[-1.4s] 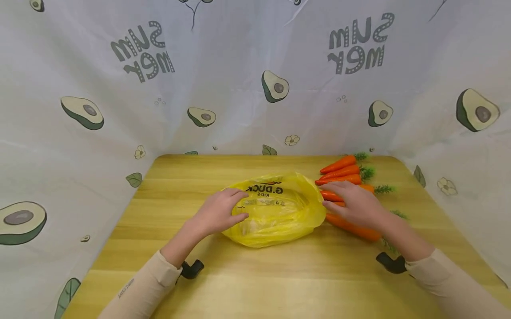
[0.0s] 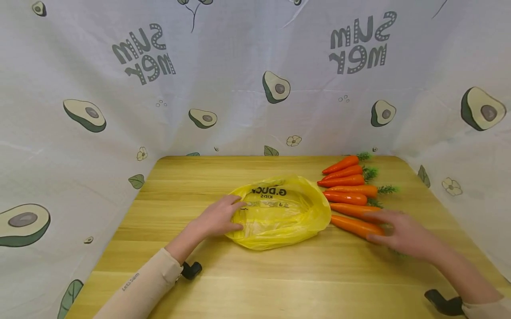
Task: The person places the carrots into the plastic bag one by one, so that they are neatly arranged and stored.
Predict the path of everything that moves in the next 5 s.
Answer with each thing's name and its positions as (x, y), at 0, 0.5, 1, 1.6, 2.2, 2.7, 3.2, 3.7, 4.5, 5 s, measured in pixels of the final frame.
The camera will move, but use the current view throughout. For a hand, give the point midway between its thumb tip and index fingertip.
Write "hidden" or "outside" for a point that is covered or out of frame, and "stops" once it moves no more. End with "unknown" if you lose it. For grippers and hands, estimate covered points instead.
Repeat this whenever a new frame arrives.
orange toy carrot: (357, 227) (358, 227) (359, 227) (368, 217) (349, 205) (320, 201) (296, 199) (281, 198) (278, 191) (279, 192)
right hand: (373, 227) (373, 232) (375, 232) (385, 224) (368, 210) (337, 205) (316, 202) (298, 203) (298, 192) (298, 190)

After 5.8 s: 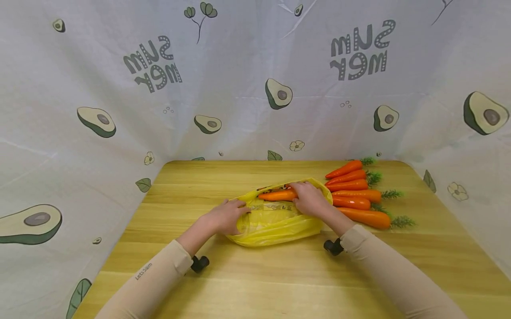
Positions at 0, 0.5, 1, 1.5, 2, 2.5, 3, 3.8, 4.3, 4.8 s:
right hand: (301, 192) (301, 192) (297, 194) (297, 195) (300, 197) (323, 198) (346, 202) (372, 207) (381, 214) (384, 218)

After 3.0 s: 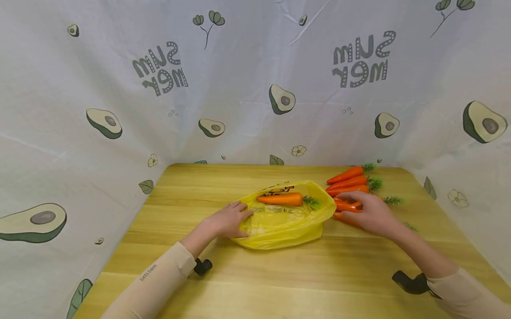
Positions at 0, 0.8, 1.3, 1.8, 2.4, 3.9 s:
orange toy carrot: (345, 218) (345, 218) (345, 218) (362, 219) (364, 222) (367, 214)
right hand: (348, 206) (374, 212) (383, 219) (386, 223) (387, 227) (390, 222)

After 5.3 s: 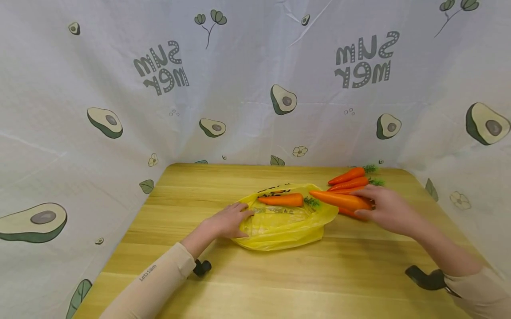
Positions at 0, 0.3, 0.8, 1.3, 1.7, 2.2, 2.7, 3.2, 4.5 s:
orange toy carrot: (344, 201) (331, 200) (313, 200) (300, 200) (290, 201) (283, 203) (281, 206) stops
right hand: (362, 206) (350, 205) (333, 204) (320, 202) (312, 204) (306, 205) (303, 206) stops

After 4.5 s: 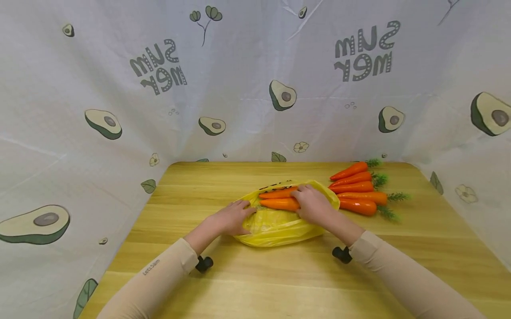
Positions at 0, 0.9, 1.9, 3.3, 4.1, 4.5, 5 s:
right hand: (303, 205) (299, 206) (350, 196) (373, 205) (376, 208) stops

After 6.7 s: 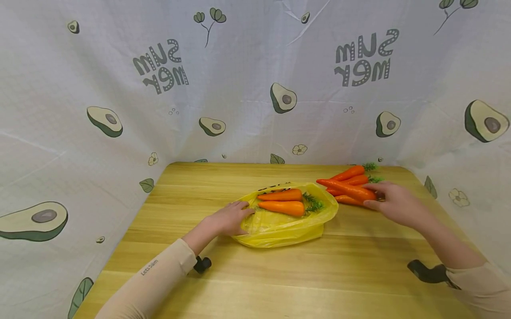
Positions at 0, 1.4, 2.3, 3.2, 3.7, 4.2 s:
glossy red-orange toy carrot: (349, 190) (297, 200) (282, 208) (283, 213) stops
right hand: (374, 196) (321, 204) (304, 211) (305, 216) stops

